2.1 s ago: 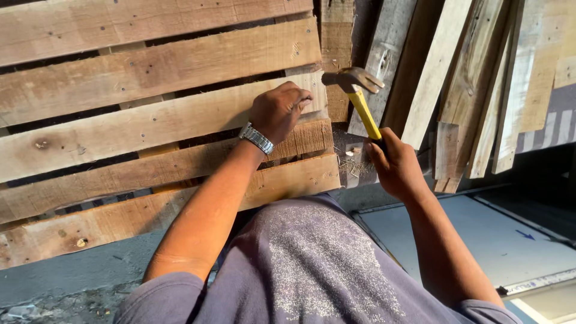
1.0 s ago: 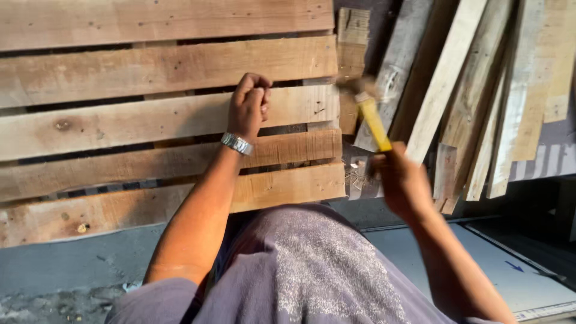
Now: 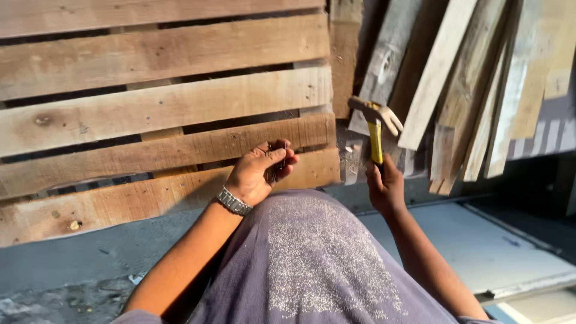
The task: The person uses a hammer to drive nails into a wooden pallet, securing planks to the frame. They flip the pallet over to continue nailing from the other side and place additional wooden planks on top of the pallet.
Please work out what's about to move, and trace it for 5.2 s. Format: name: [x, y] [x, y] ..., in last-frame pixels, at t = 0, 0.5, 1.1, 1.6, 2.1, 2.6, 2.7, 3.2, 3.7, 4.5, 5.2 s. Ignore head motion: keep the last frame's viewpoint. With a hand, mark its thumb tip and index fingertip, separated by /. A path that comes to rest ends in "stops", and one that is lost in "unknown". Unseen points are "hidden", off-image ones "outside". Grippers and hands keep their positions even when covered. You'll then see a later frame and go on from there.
claw hammer with yellow handle: [374, 138] [340, 159] [340, 139] [334, 174] [332, 181] [327, 180] [327, 181] [334, 170] [346, 154] [368, 185] [336, 178]
handful of dark nails: [282, 158] [285, 123] [226, 191] [295, 123] [308, 114] [309, 117] [309, 117] [310, 119] [312, 120] [311, 129] [312, 128]
left hand: [280, 150]/[286, 148] [295, 129]/[296, 127] [230, 208]/[239, 203] [300, 130]/[303, 124] [313, 118]/[317, 110] [311, 120]/[316, 113] [313, 121]/[318, 115] [316, 124]/[320, 119] [317, 125]/[322, 119] [316, 131]/[318, 126] [317, 130]/[320, 124]
right hand: [372, 164]/[371, 166] [346, 184]/[353, 186] [345, 178]/[350, 180] [322, 206]/[322, 211] [315, 211]/[316, 209] [309, 213]/[308, 217] [309, 215]/[309, 219] [317, 212]/[319, 210] [326, 189]/[333, 189] [343, 226]/[343, 224] [327, 208]/[332, 209]

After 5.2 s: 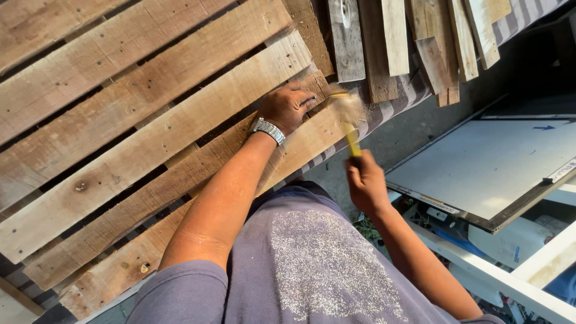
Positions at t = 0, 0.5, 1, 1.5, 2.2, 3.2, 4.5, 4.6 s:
claw hammer with yellow handle: [350, 131] [340, 126] [344, 123] [369, 107] [408, 119] [384, 138] [501, 83] [522, 86]
handful of dark nails: [308, 102] [275, 84] [276, 78] [271, 110] [264, 152] [329, 121] hidden hidden
left hand: [313, 101]/[313, 95] [280, 77]/[282, 78] [277, 77]/[282, 74] [272, 72]/[273, 72] [267, 156]/[271, 154] [333, 120]/[331, 115] [324, 119]/[321, 112] [297, 127]/[296, 122]
right hand: [356, 161]/[360, 160] [368, 159]/[366, 162] [360, 148]/[362, 150] [373, 149]/[373, 153] [384, 157]/[379, 163] [389, 171]/[388, 177] [466, 154]/[457, 150] [461, 135]/[446, 137]

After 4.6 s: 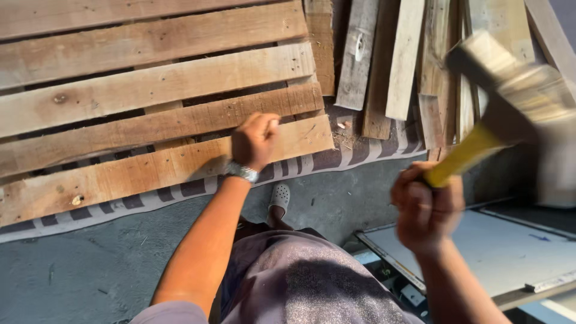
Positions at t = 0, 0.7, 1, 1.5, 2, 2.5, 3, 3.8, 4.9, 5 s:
claw hammer with yellow handle: [481, 140] [370, 134] [325, 160] [359, 141] [319, 171] [170, 129] [137, 139] [112, 83] outside outside
handful of dark nails: hidden hidden hidden [227, 125] [147, 141] [59, 159] outside outside outside outside
left hand: [273, 122]/[275, 118] [235, 125]/[235, 121] [233, 121]/[232, 118] [234, 122]/[234, 118] [204, 176]/[205, 173] [113, 240]/[121, 233] outside outside outside outside
right hand: [417, 174]/[404, 172] [379, 179]/[372, 180] [350, 183]/[353, 183] [363, 185]/[363, 187] [327, 201]/[330, 203] [184, 167]/[194, 170] [150, 166]/[163, 165] [117, 109]/[129, 113] outside outside

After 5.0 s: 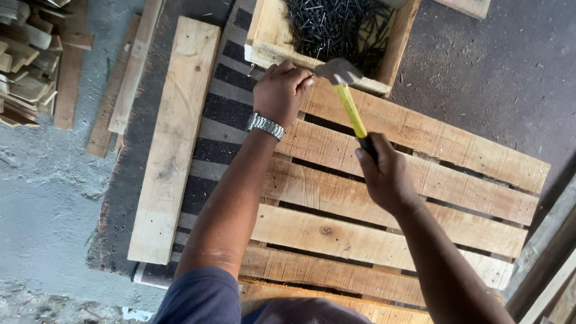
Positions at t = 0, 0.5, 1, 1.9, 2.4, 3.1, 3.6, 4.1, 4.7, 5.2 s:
claw hammer with yellow handle: [348, 104] [343, 101] [348, 93] [359, 99] [423, 71] [337, 111] [377, 137] [411, 111] [433, 97] [330, 121]
handful of dark nails: [307, 78] [305, 78] [292, 96] [265, 135] [246, 118] [247, 106] [290, 92] [295, 93] [241, 107] [239, 122]
left hand: [309, 76]/[306, 76] [307, 76]/[304, 79] [267, 103]/[276, 96] [265, 125]/[270, 123] [249, 120]/[252, 121] [249, 104]/[253, 99] [296, 89]/[297, 85] [299, 93]/[298, 90] [245, 99]/[248, 88] [253, 126]/[258, 129]
right hand: [361, 150]/[363, 145] [351, 142]/[355, 144] [365, 140]/[367, 143] [374, 146]/[375, 148] [415, 132]/[404, 132] [363, 139]/[367, 135] [369, 186]/[371, 189] [371, 167]/[370, 166] [362, 150]/[360, 159] [350, 152]/[358, 155]

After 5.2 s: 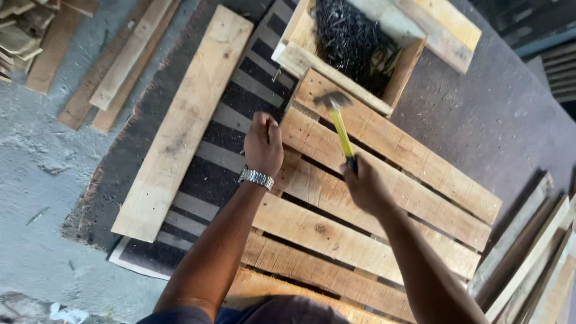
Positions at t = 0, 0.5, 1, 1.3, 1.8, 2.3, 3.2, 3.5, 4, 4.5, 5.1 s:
claw hammer with yellow handle: [341, 128] [347, 128] [496, 118] [347, 156] [337, 257] [338, 251] [326, 267] [293, 315] outside outside outside
handful of dark nails: [256, 114] [251, 126] [246, 138] [211, 170] [208, 230] [164, 284] [221, 292] [226, 289] [228, 294] [228, 294] [209, 271]
left hand: [269, 121]/[273, 125] [257, 121]/[263, 122] [244, 136]/[250, 138] [210, 163]/[216, 164] [208, 233]/[215, 226] [178, 284]/[181, 275] [227, 291]/[227, 287] [228, 290]/[232, 285] [232, 296]/[234, 288] [229, 295]/[234, 289] [217, 273]/[222, 243]
right hand: [355, 158]/[360, 163] [367, 161]/[366, 162] [448, 161]/[420, 155] [346, 195]/[349, 202] [335, 289]/[339, 292] [332, 284]/[336, 291] [326, 301]/[329, 304] outside outside outside outside

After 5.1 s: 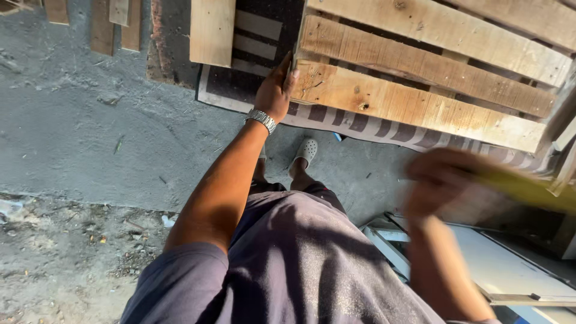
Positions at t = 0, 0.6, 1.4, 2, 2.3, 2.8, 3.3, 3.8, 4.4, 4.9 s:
claw hammer with yellow handle: [522, 187] [336, 128] [339, 111] [434, 84] [344, 112] [336, 115] [358, 172] [458, 116] [503, 131] outside
slatted wooden pallet: [445, 36] [445, 36] [445, 36] [445, 36] [445, 36] [445, 36] [445, 36] [445, 36] [445, 36] [507, 53]
handful of dark nails: [288, 76] hidden hidden hidden [224, 173] hidden hidden hidden hidden hidden
left hand: [297, 69]/[292, 47] [294, 70]/[293, 50] [253, 121]/[260, 116] [210, 148]/[218, 142] [229, 161]/[235, 161] [228, 163]/[232, 156] [234, 108]/[242, 111] [339, 117]/[344, 87] [348, 103]/[375, 72] [396, 140]/[436, 102]
right hand: [410, 160]/[407, 156] [347, 152]/[354, 154] [372, 143]/[373, 147] [384, 149]/[384, 147] [355, 145]/[361, 148] [338, 152]/[341, 152] [365, 197]/[369, 197] [460, 147]/[463, 147] [473, 139]/[473, 125] [554, 188]/[549, 168]

